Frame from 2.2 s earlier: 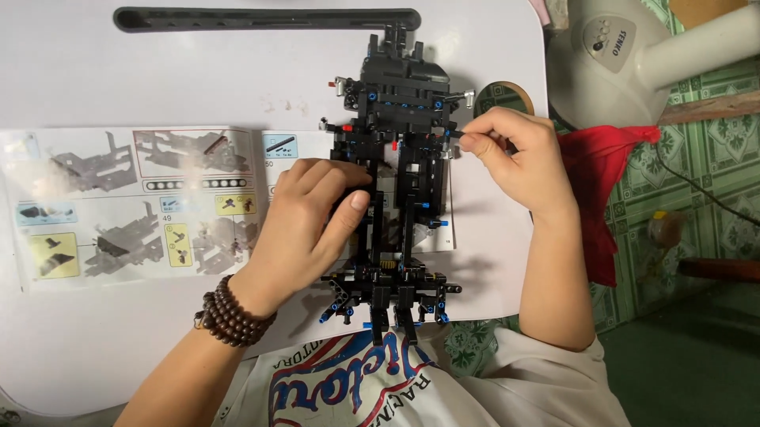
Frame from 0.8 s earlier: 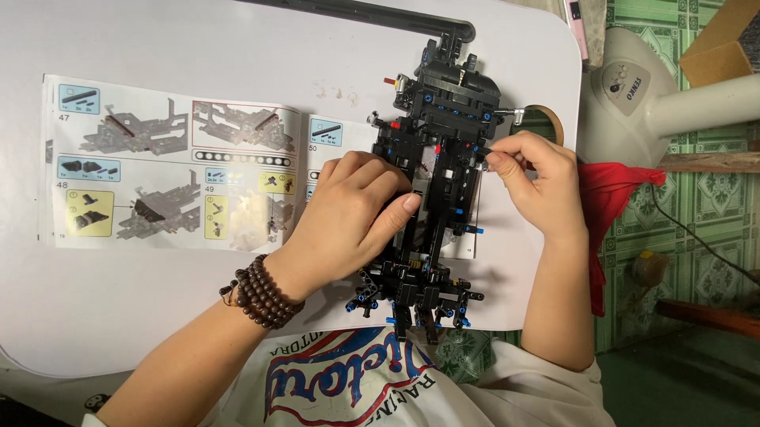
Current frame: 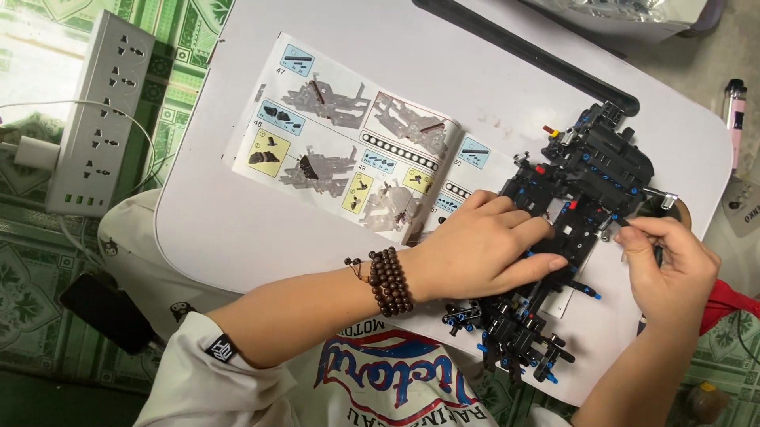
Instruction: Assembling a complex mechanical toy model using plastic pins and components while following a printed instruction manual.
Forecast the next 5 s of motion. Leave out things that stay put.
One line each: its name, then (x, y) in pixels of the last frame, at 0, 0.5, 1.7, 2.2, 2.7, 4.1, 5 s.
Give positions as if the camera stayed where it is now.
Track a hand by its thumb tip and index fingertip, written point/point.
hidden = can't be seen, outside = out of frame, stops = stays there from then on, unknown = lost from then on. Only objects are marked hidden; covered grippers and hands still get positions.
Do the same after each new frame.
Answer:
left hand: (558, 266)/(541, 239) (558, 266)/(542, 235) (564, 264)/(544, 242) (565, 263)/(545, 242) (628, 216)/(616, 221) (636, 221)/(619, 191) (624, 199)/(622, 183)
right hand: (627, 225)/(630, 225) (631, 226)/(634, 225) (627, 229)/(630, 230) (622, 230)/(622, 236) (641, 241)/(640, 247) (645, 244)/(644, 244) (646, 240)/(641, 234)

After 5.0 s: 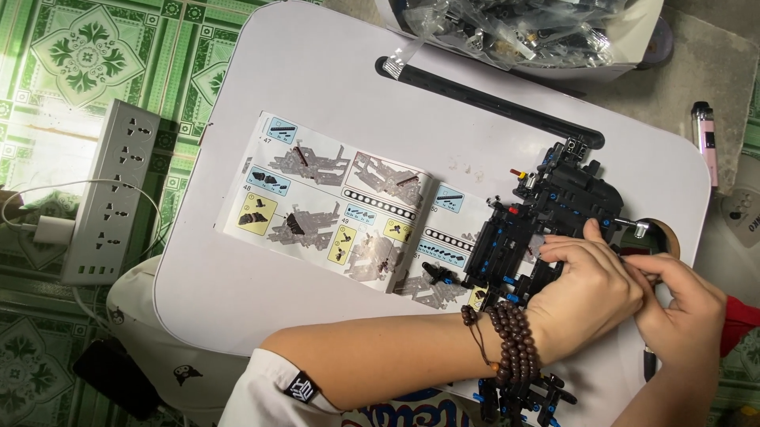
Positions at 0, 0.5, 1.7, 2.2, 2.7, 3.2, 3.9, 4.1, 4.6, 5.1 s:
small black connector assembly with blue pin: hidden hidden (634, 253) (629, 249) (627, 247) (622, 243) (622, 246) (616, 246) stops
left hand: (597, 234)/(592, 218) (583, 259)/(587, 227) (565, 271)/(605, 227) (547, 269)/(598, 224) (549, 268)/(596, 224) (549, 266)/(597, 223) (574, 286)/(572, 248) (577, 299)/(574, 243) (573, 292)/(579, 257) (564, 294)/(564, 259)
right hand: (633, 269)/(626, 263) (616, 260)/(616, 262) (649, 258)/(646, 260) (646, 255)/(644, 253) (642, 251)/(641, 249) (639, 247)/(636, 241) (633, 251)/(628, 247) stops

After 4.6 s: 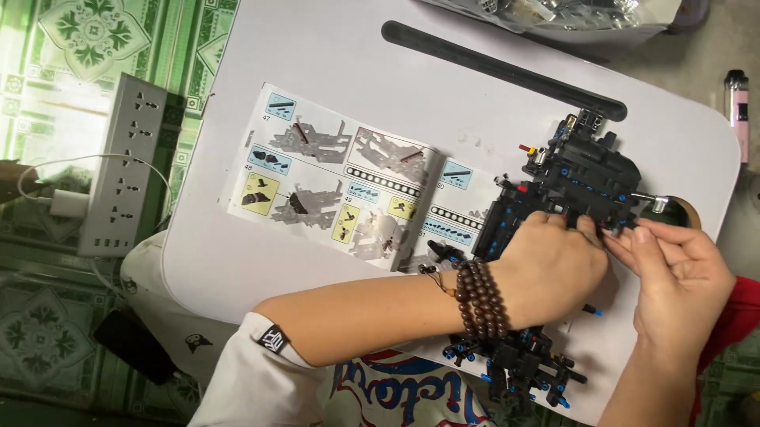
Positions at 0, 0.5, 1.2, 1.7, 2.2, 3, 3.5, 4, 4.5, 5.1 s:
left hand: (578, 271)/(587, 236) (568, 273)/(570, 238) (575, 277)/(579, 223) (579, 280)/(581, 222) (580, 273)/(586, 223) (587, 265)/(605, 224) (572, 265)/(600, 222) (573, 264)/(600, 222) (579, 265)/(600, 223) (580, 260)/(602, 230)
right hand: (639, 227)/(643, 226) (640, 229)/(639, 223) (630, 228)/(634, 216) (615, 238)/(637, 209) (612, 228)/(640, 209) (606, 236)/(615, 219) (606, 233)/(612, 218) (612, 234)/(618, 215) (615, 234)/(641, 214) (614, 232)/(656, 213)

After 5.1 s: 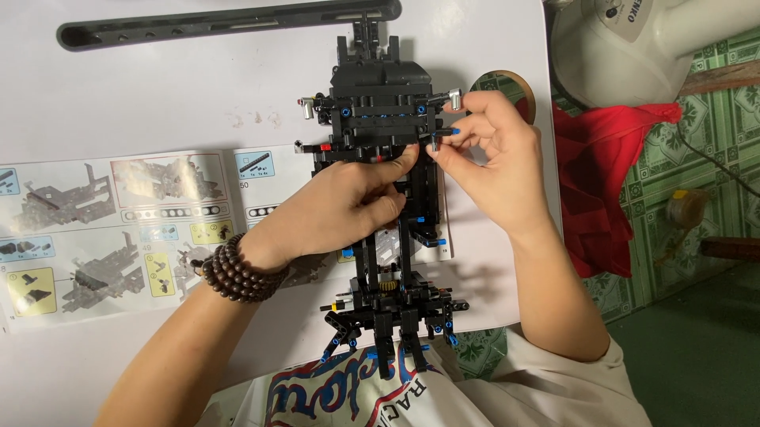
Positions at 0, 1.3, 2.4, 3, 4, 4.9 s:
left hand: (401, 201)/(420, 154) (338, 261)/(345, 216) (363, 262)/(354, 203) (359, 271)/(353, 212) (359, 262)/(348, 208) (357, 263)/(347, 208)
right hand: (434, 149)/(455, 113) (432, 159)/(441, 123) (441, 132)/(447, 123) (444, 132)/(454, 111) (451, 124)/(458, 109) (433, 151)/(444, 136)

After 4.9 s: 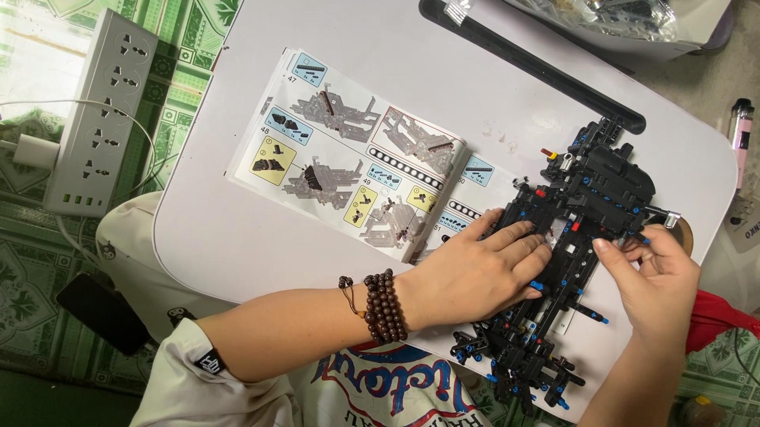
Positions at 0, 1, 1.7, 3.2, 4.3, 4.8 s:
left hand: (539, 296)/(547, 248) (538, 293)/(553, 247) (537, 291)/(554, 247) (477, 254)/(484, 235) (521, 268)/(537, 246) (517, 265)/(533, 244)
right hand: (601, 243)/(621, 238) (612, 236)/(619, 238) (608, 238)/(615, 229) (672, 239)/(670, 253) (600, 233)/(625, 238) (593, 238)/(627, 236)

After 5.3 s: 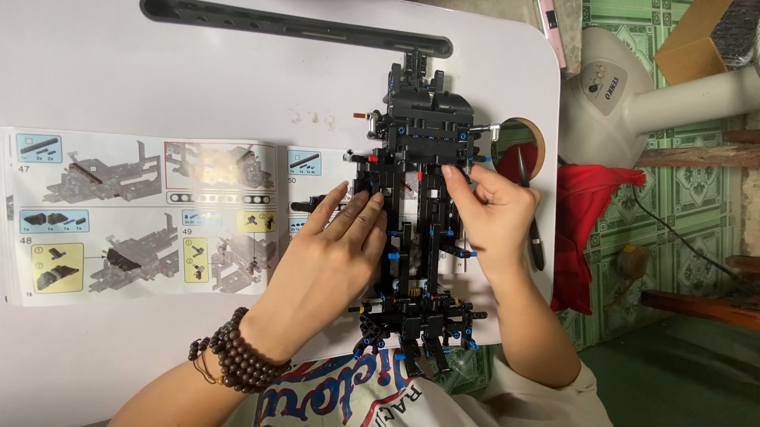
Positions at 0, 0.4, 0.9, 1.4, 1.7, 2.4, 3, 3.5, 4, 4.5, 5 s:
small black connector assembly with blue pin: (308, 205) (308, 205) (308, 205) (312, 206) (316, 205) (382, 210) (398, 215) (377, 159) (363, 148) stops
left hand: (371, 241)/(380, 215) (367, 239)/(380, 214) (361, 243)/(377, 218) (287, 202)/(294, 182) (314, 212)/(308, 192) (388, 230)/(393, 212) (390, 247)/(398, 219) (380, 178)/(397, 143) (372, 167)/(373, 139) (365, 162)/(369, 137) (364, 160)/(372, 137)
right hand: (449, 171)/(486, 212) (451, 166)/(471, 201) (452, 167)/(469, 196) (497, 169)/(495, 180) (510, 172)/(497, 173) (427, 237)/(420, 207) (421, 219)/(405, 209) (457, 166)/(453, 162) (583, 109)/(569, 105) (531, 115)/(523, 103) (465, 185)/(480, 149)

